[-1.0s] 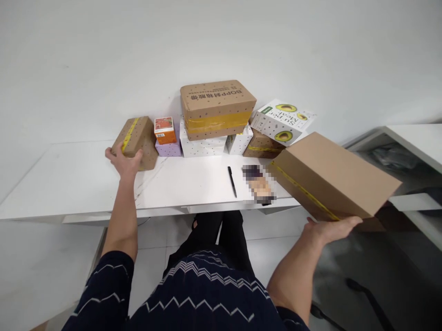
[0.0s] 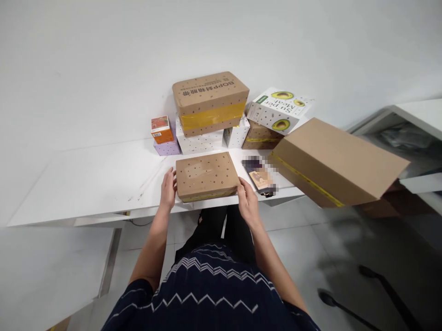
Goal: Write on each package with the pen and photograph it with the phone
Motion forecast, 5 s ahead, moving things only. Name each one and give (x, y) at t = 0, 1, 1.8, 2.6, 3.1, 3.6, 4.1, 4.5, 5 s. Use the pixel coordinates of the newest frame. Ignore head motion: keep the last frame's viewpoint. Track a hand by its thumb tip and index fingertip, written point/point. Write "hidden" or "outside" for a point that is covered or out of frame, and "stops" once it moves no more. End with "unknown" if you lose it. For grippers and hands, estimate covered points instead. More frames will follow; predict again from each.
small dotted cardboard box with yellow tape: (207, 176) (204, 177) (202, 178) stops
black pen: hidden hidden hidden hidden (244, 174) (234, 176) (230, 176) (231, 176) (240, 170)
left hand: (170, 173)/(172, 168) (176, 187)/(174, 177) (171, 181)/(176, 188) (198, 186)/(199, 191) (208, 182)/(205, 188) stops
right hand: (238, 186)/(236, 178) (234, 189)/(233, 180) (232, 183)/(230, 175) (235, 179)/(236, 180) (231, 167)/(227, 165) (218, 173)/(218, 178) (216, 174)/(216, 179) (216, 174)/(216, 179) (239, 171)/(234, 165)

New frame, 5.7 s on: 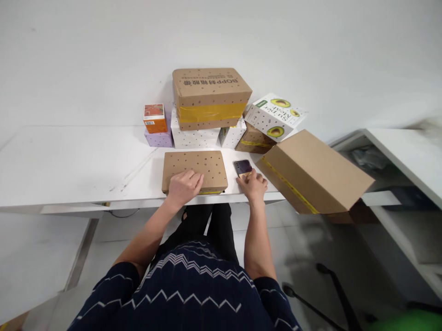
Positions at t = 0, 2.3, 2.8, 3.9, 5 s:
small dotted cardboard box with yellow tape: (195, 172) (190, 169) (192, 169) (107, 160) (114, 133)
smartphone: (247, 174) (207, 203) (219, 200) (243, 172) (248, 174)
small orange box: (155, 118) (155, 118) (155, 118) (155, 118) (163, 153)
left hand: (201, 176)/(196, 182) (197, 178)/(192, 186) (198, 177)/(196, 182) (140, 165)/(139, 152) (166, 163)/(157, 146)
right hand: (239, 178)/(253, 169) (220, 192)/(192, 192) (233, 192)/(207, 187) (237, 174)/(245, 167) (221, 180)/(222, 172)

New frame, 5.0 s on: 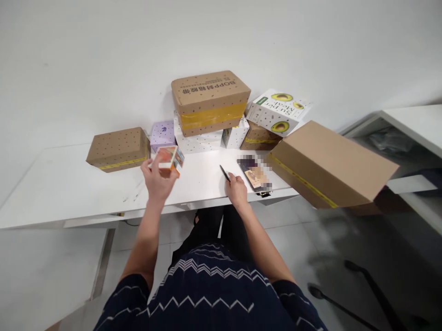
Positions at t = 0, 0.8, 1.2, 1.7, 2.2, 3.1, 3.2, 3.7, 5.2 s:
small orange box: (170, 161) (214, 182) (214, 178) (214, 176) (213, 176) (215, 178) (215, 179) (215, 182) (217, 176)
left hand: (173, 170)/(163, 155) (200, 188)/(194, 178) (204, 185)/(203, 176) (203, 188)/(199, 178) (202, 190)/(199, 177) (198, 192)/(200, 179) (198, 191)/(200, 179) (197, 190)/(201, 180) (200, 190)/(200, 183)
right hand: (229, 181)/(229, 173) (230, 176)/(230, 172) (219, 184)/(217, 176) (218, 188)/(218, 180) (220, 187)/(218, 179) (231, 179)/(220, 175) (230, 180)/(220, 177) (225, 180)/(220, 177) (231, 174)/(230, 174)

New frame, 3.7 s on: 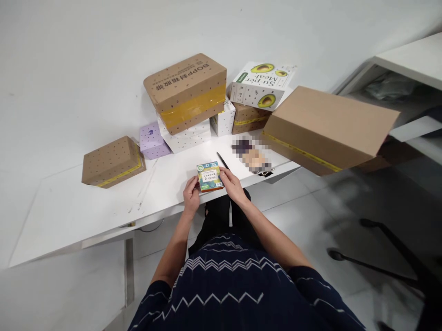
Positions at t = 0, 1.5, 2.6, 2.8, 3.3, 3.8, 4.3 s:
black pen: (223, 162) (225, 161) (236, 174) (235, 167) (226, 169) stops
left hand: (197, 187)/(198, 176) (199, 186)/(198, 180) (211, 184)/(212, 181) stops
right hand: (221, 171)/(216, 169) (226, 164)/(226, 163) (224, 171)/(223, 169) (220, 170)/(220, 174) (215, 173)/(215, 177) (220, 167)/(219, 173) (231, 164)/(221, 157)

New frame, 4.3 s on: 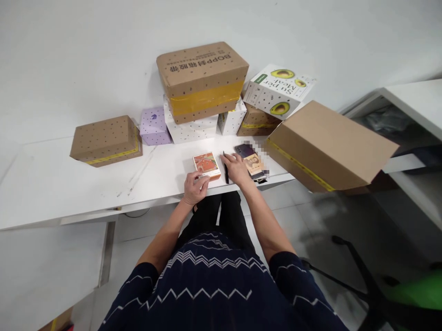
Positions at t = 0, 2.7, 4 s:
smartphone: (252, 161) (219, 191) (247, 164)
small orange box: (207, 167) (202, 167) (115, 171)
left hand: (206, 181)/(209, 178) (206, 183)/(207, 178) (133, 175)/(120, 168)
right hand: (230, 164)/(222, 155) (231, 182)/(211, 182) (246, 165)/(253, 158)

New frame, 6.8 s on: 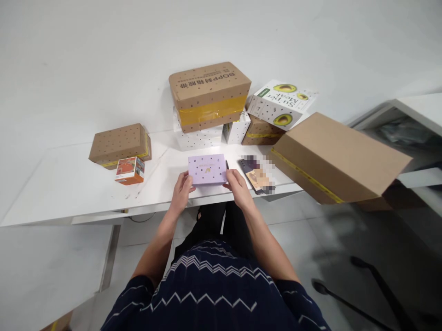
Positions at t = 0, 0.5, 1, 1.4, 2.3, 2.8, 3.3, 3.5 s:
black pen: (227, 165) (227, 165) (227, 165) hidden hidden (252, 165) (233, 156) (233, 158)
left hand: (189, 177)/(192, 171) (197, 194)/(192, 181) (196, 187)/(193, 185) (195, 190)/(187, 176) (199, 190)/(204, 183) (218, 180)/(222, 175) stops
right hand: (228, 171)/(222, 173) (226, 191)/(219, 178) (219, 185)/(217, 180) (218, 190)/(217, 176) (229, 178)/(228, 168) (249, 164)/(253, 162) (220, 155)/(220, 156) (223, 155)/(220, 158)

